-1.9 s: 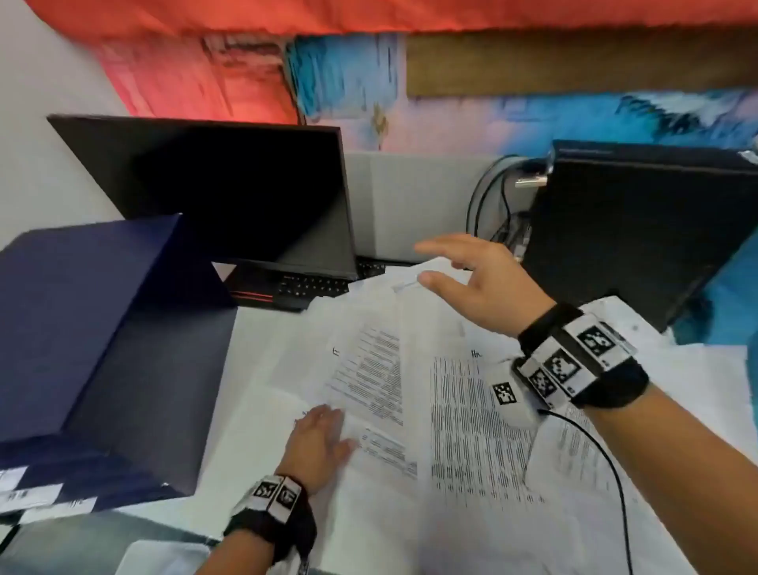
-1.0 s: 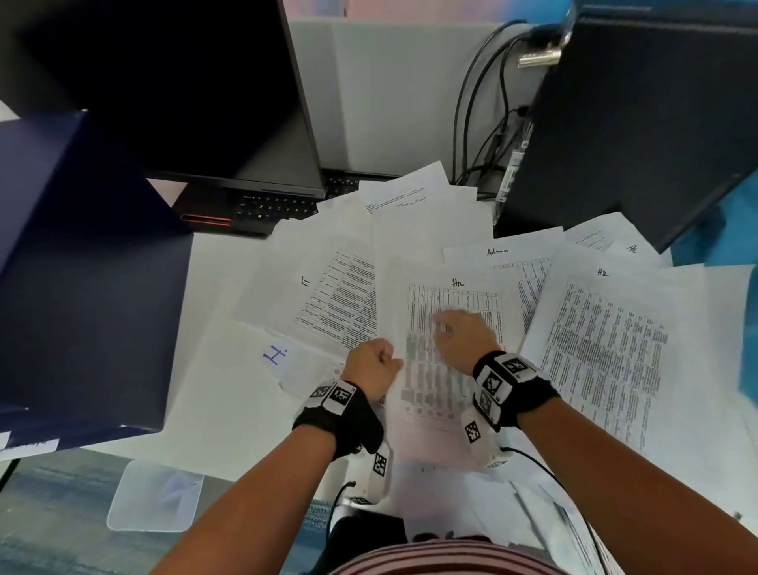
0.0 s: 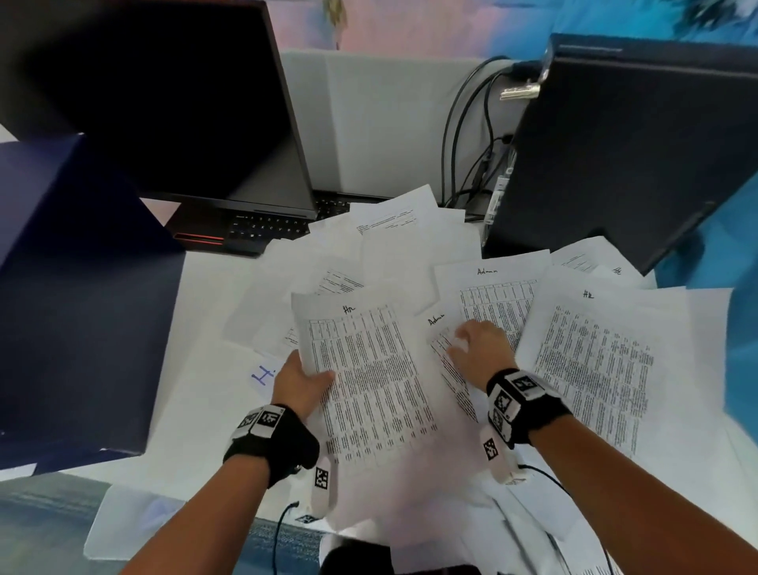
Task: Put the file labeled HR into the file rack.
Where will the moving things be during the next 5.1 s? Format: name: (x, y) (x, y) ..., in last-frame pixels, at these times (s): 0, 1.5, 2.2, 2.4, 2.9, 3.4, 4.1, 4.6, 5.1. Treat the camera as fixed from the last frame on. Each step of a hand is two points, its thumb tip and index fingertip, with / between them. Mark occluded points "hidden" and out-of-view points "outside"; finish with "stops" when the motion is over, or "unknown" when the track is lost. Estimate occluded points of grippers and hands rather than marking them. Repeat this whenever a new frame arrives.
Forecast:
printed sheet labeled HR: (370, 382) (274, 358) (289, 319) (268, 302) (267, 249) stops
printed sheet labeled Admin: (500, 305) (500, 305) (500, 305) (500, 305) (500, 305) (489, 312) (373, 353) (338, 398) (235, 378)
left hand: (333, 371)/(319, 356) (200, 347)/(229, 334) (222, 334)/(193, 326) (236, 338)/(210, 312) (263, 373)/(232, 332) (268, 367)/(247, 327) (335, 373)/(332, 352) (291, 391)/(294, 381) (178, 420)/(198, 391)
right hand: (448, 344)/(457, 335) (411, 338)/(418, 335) (337, 309)/(333, 311) (301, 298)/(315, 305) (330, 289)/(326, 284) (432, 308)/(435, 310) (477, 342)/(497, 326) (392, 347)/(397, 339) (325, 337)/(328, 347)

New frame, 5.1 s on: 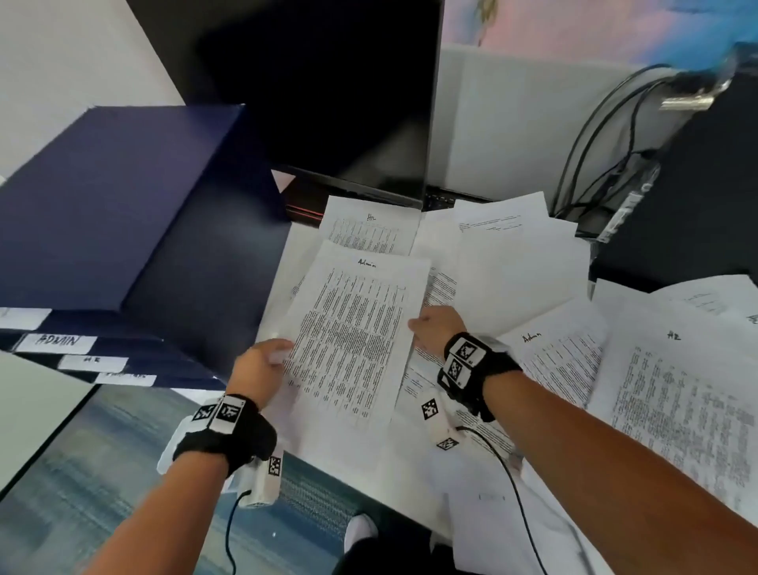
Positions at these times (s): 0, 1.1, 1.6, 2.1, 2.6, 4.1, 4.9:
printed sheet labeled Admin: (347, 339) (341, 320) (341, 320) (341, 320) (341, 320) hidden hidden
printed sheet labeled Admin: (561, 358) (561, 358) (515, 374) (456, 353) (387, 353) (339, 323) (339, 323)
thin set of printed sheets labeled HR: (685, 421) (685, 421) (685, 421) (685, 421) (685, 421) (600, 425) (500, 363)
left hand: (274, 368)/(294, 347) (344, 386)/(325, 338) (418, 365)/(407, 346) (416, 359)/(416, 363) (332, 342)/(340, 344) (471, 392)/(466, 393) (449, 387)/(436, 382)
right hand: (414, 324)/(417, 333) (475, 327)/(462, 318) (496, 322)/(480, 328) (491, 304)/(489, 284) (453, 343)/(468, 337) (521, 348)/(509, 346) (571, 362)/(601, 347)

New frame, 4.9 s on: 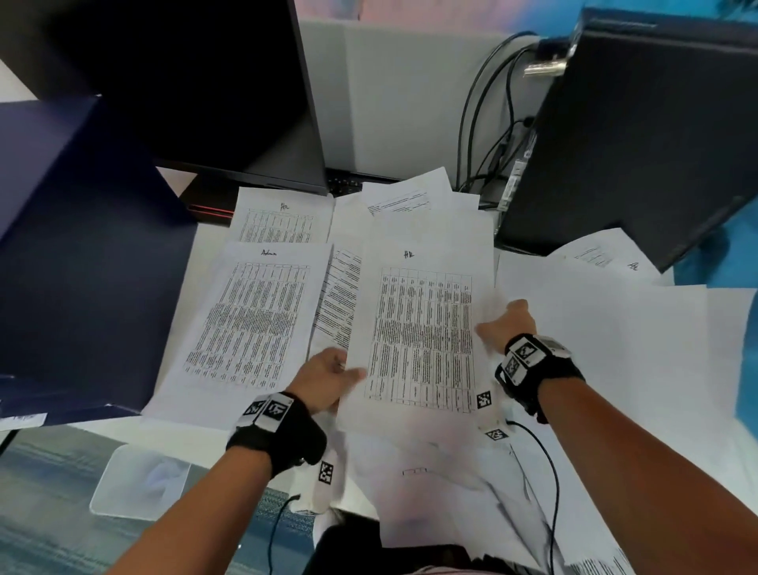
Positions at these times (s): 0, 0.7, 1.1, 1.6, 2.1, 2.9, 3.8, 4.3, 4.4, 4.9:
printed sheet labeled Admin: (249, 324) (249, 324) (249, 324) (205, 315) (206, 324) (213, 322) (219, 321) (219, 321) (219, 321) (200, 315)
thin set of printed sheets labeled HR: (423, 339) (425, 352) (388, 327) (382, 310) (370, 306) (322, 316) (324, 307) (324, 311) (331, 311) (334, 309)
left hand: (367, 372)/(354, 369) (362, 373)/(373, 357) (305, 343)/(313, 356) (249, 329)/(245, 317) (292, 335)/(271, 324) (294, 348)/(290, 328) (335, 325)/(321, 341) (296, 306)/(308, 308) (313, 311)/(325, 315) (263, 320)/(266, 279)
right hand: (482, 329)/(509, 311) (476, 324)/(482, 332) (437, 304)/(449, 299) (430, 295)/(444, 298) (428, 288)/(431, 299) (370, 295)/(360, 308) (336, 308)/(339, 306) (372, 302)/(368, 308) (386, 272)/(364, 298) (388, 315)/(379, 313)

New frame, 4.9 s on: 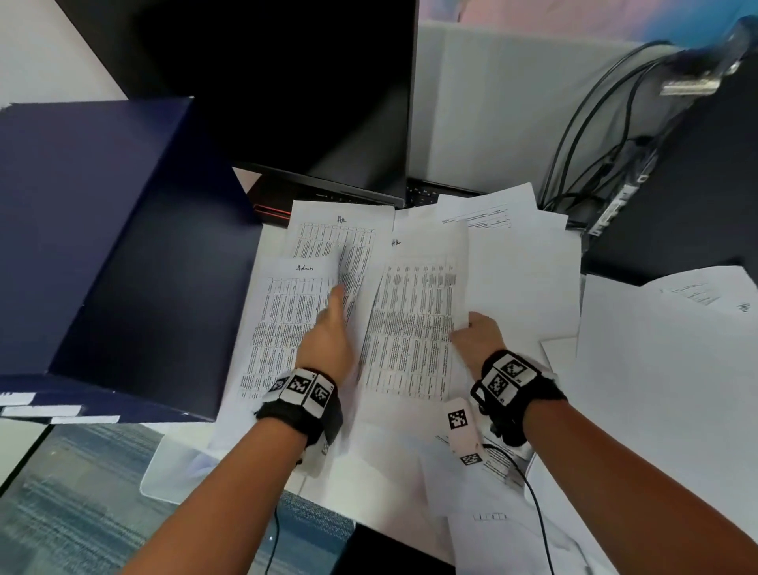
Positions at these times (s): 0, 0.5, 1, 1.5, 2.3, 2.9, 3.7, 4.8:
printed sheet labeled Admin: (282, 332) (280, 330) (287, 320) (284, 320) (316, 302) (329, 251) stops
thin set of printed sheets labeled HR: (410, 331) (406, 316) (381, 295) (355, 267) (346, 221) stops
blank white sheet: (521, 296) (521, 296) (521, 296) (521, 296) (521, 296) (502, 324) (475, 348) (317, 365)
left hand: (335, 336)/(340, 293) (354, 338)/(340, 332) (350, 332)/(342, 342) (332, 342)/(336, 332) (368, 316)/(374, 302) (427, 335)/(419, 306) (414, 360)/(419, 346) (297, 364)/(292, 345)
right hand: (461, 340)/(450, 335) (443, 323)/(438, 319) (404, 298)/(399, 294) (377, 299)/(389, 298) (427, 292)/(423, 279) (528, 336)/(548, 325) (532, 305)/(534, 305) (459, 325)/(456, 312)

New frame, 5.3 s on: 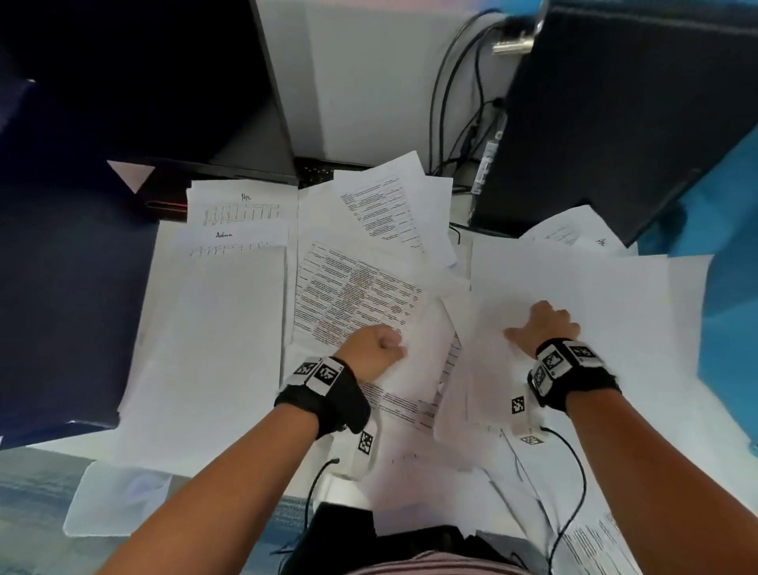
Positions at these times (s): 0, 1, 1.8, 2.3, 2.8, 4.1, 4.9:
bunch of blank white sheets: (568, 344) (450, 376) (407, 384) (382, 394) (378, 395) (375, 369) (302, 135)
left hand: (405, 349)/(401, 340) (370, 331)/(364, 297) (325, 317)/(314, 309) (320, 341)/(303, 322) (321, 336)/(304, 323) (313, 295)/(295, 307) (238, 208)/(204, 174)
right hand: (508, 334)/(535, 320) (546, 314)/(578, 312) (465, 316)/(472, 315) (439, 315)/(480, 294) (469, 297)/(475, 294) (417, 316)/(418, 310) (409, 204)/(402, 196)

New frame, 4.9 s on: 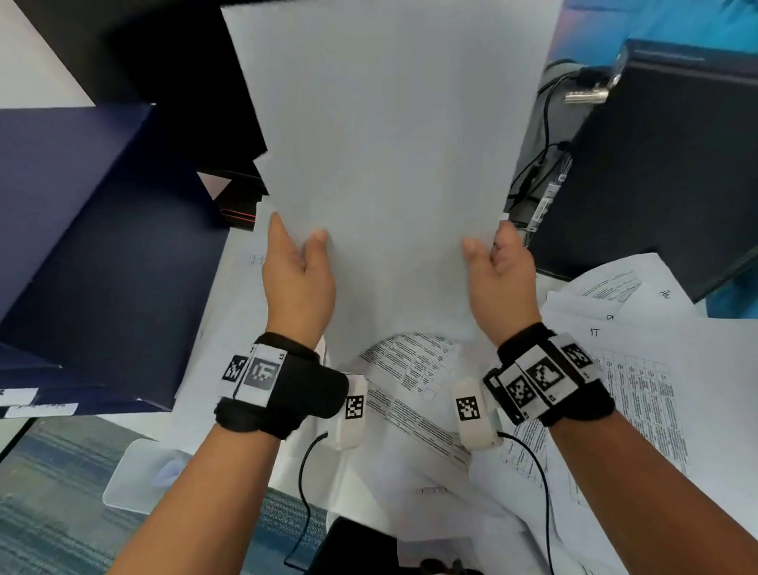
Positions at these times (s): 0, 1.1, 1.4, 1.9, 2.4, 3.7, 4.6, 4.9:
bunch of blank white sheets: (397, 178) (285, 314) (224, 335) (220, 308) stops
thin set of printed sheets labeled IT: (412, 362) (412, 362) (412, 362) (412, 362) (383, 328) (327, 352) (320, 369) (318, 371)
left hand: (314, 228)/(289, 195) (259, 342)/(250, 301) (219, 371)/(221, 346) (298, 376)/(267, 338) (296, 380)/(266, 337) (282, 350)/(274, 361) (271, 317)/(281, 342) (269, 322)/(288, 332)
right hand: (470, 239)/(465, 231) (392, 321)/(377, 298) (333, 348)/(330, 353) (377, 310)/(382, 303) (436, 295)/(443, 284) (400, 342)/(395, 336) (414, 345)/(392, 344) (400, 338)/(398, 335)

